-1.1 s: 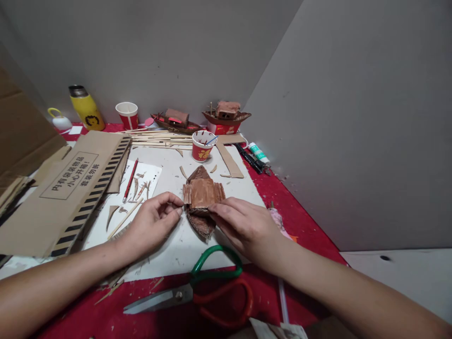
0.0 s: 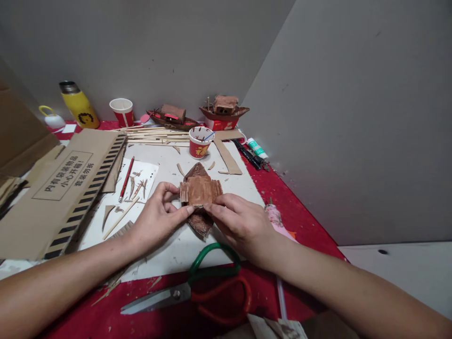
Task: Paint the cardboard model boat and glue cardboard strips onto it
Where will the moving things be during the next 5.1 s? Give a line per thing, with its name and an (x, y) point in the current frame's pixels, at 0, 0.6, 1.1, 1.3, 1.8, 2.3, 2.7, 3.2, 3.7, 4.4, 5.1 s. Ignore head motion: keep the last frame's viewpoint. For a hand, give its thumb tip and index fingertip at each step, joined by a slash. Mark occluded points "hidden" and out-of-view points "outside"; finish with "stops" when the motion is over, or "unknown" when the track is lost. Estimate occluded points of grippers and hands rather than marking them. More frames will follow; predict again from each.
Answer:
left hand: (195, 206)/(180, 195) (198, 207)/(187, 183) (198, 207)/(187, 184) (200, 207)/(188, 184) (201, 205)/(187, 182) (200, 203)/(190, 177) (202, 203)/(192, 179) (204, 203)/(194, 179) (205, 204)/(196, 179) (201, 202)/(194, 180) (198, 204)/(192, 180)
right hand: (213, 215)/(204, 213) (215, 214)/(206, 209) (211, 207)/(209, 206) (208, 206)/(207, 206) (229, 198)/(223, 178) (210, 208)/(201, 167) (211, 209)/(200, 169) (209, 204)/(200, 170) (209, 206)/(199, 169) (208, 207)/(198, 173) (206, 207)/(196, 174)

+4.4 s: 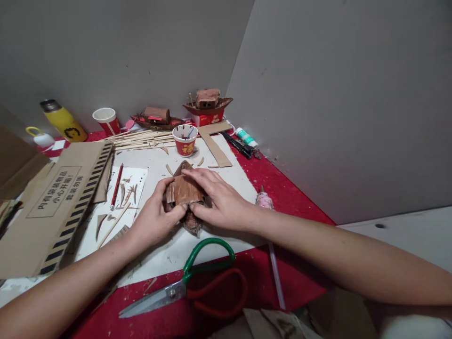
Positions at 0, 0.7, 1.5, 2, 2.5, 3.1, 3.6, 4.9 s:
left hand: (186, 202)/(180, 180) (184, 204)/(178, 180) (180, 214)/(177, 182) (178, 211)/(178, 183) (182, 214)/(177, 184) (180, 207)/(177, 183) (182, 207)/(177, 181) (181, 215)/(172, 175)
right hand: (194, 206)/(180, 174) (192, 206)/(180, 175) (192, 207)/(179, 176) (193, 206)/(179, 176) (190, 207)/(178, 177) (189, 208)/(179, 175) (195, 205)/(183, 171) (202, 206)/(187, 167)

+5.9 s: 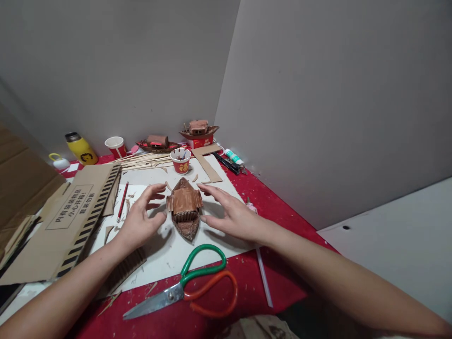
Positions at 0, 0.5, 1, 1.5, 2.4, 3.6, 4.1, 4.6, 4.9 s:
brown cardboard model boat: (185, 208) (184, 210) (180, 212) (181, 213) (186, 211) (179, 219) (172, 225) stops
thin corrugated cardboard strip: (186, 213) (184, 215) (181, 216) (181, 217) hidden (183, 233) (174, 239) (177, 242) (178, 240)
left hand: (166, 212)/(167, 190) (170, 198)/(172, 187) (170, 199)/(181, 190) (167, 199)/(181, 193) (169, 203)/(171, 194) (158, 195)/(182, 194) (159, 200)/(175, 195) (162, 205)/(177, 197) (163, 205)/(177, 198)
right hand: (203, 216)/(195, 185) (182, 222)/(172, 190) (180, 218)/(168, 192) (178, 221)/(167, 192) (194, 223)/(206, 199) (185, 239)/(188, 208) (172, 240)/(162, 200) (169, 241)/(154, 202) (169, 239)/(154, 203)

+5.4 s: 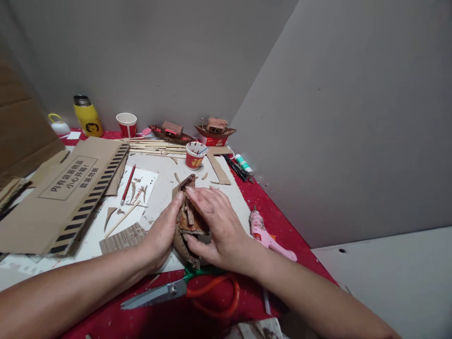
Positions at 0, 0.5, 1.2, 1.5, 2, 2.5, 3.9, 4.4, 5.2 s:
brown cardboard model boat: (191, 219) (190, 218) (190, 216) (189, 215) (184, 209) (194, 219) (188, 214) (182, 206) (197, 218)
thin corrugated cardboard strip: (193, 233) (192, 231) (191, 227) (190, 225) (181, 213) (190, 226) (186, 221) (175, 226) (194, 231)
left hand: (183, 192)/(194, 189) (182, 193)/(192, 190) (178, 189)/(191, 187) (177, 188)/(194, 187) (177, 185)/(200, 204) (186, 194)/(206, 207) (181, 193)/(202, 200) (175, 179)/(191, 187) (183, 190)/(204, 199)
right hand: (190, 233)/(185, 192) (190, 230)/(181, 190) (192, 230)/(188, 188) (193, 229)/(191, 185) (219, 228)/(227, 185) (208, 237)/(218, 188) (221, 227)/(222, 208) (226, 229)/(228, 211) (202, 244)/(225, 192)

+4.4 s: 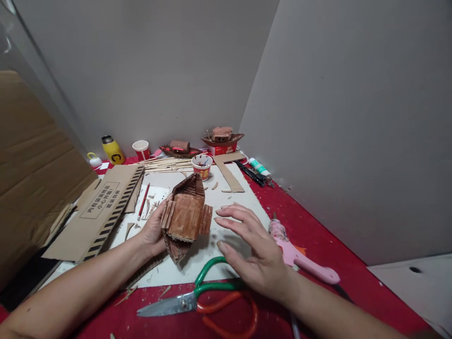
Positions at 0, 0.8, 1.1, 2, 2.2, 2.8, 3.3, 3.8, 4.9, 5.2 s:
brown cardboard model boat: (186, 219) (197, 230) (200, 231) (194, 221) (198, 228) (201, 227) (205, 225) stops
thin corrugated cardboard strip: (180, 238) (194, 242) (198, 242) (192, 227) (195, 240) (203, 238) (208, 235) stops
left hand: (176, 195)/(194, 201) (186, 204)/(208, 211) (191, 207)/(210, 211) (183, 206)/(199, 209) (189, 209)/(203, 211) (175, 214)/(181, 218) (194, 239)/(196, 239) (207, 235)/(209, 218) (210, 234)/(211, 217) (208, 237)/(210, 216)
right hand: (222, 240)/(215, 223) (202, 256)/(213, 205) (207, 250)/(215, 201) (229, 217)/(232, 189) (224, 208)/(216, 199) (223, 207)/(216, 201) (223, 228)/(220, 234) (227, 221)/(224, 222) (221, 233)/(220, 235) (219, 235)/(219, 240)

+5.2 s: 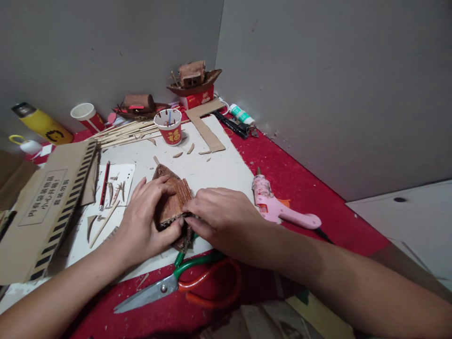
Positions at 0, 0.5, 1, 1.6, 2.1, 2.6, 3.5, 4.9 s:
brown cardboard model boat: (173, 203) (172, 205) (168, 208) (168, 212) (168, 214) (167, 212) (170, 209) (171, 211)
scissors with green and orange handles: (176, 282) (176, 282) (176, 282) (178, 280) (193, 291) (262, 223) (223, 209) (219, 207)
left hand: (178, 219)/(177, 195) (168, 221)/(175, 193) (168, 227)/(173, 186) (162, 231)/(168, 179) (161, 232)/(166, 180) (160, 231)/(167, 180) (162, 229)/(168, 179) (164, 229)/(169, 178)
right hand: (189, 214)/(191, 220) (186, 219)/(186, 221) (180, 229)/(180, 230) (214, 263)/(193, 248) (230, 297)/(219, 289) (275, 247)/(286, 235) (233, 221)/(244, 202) (231, 213)/(247, 197)

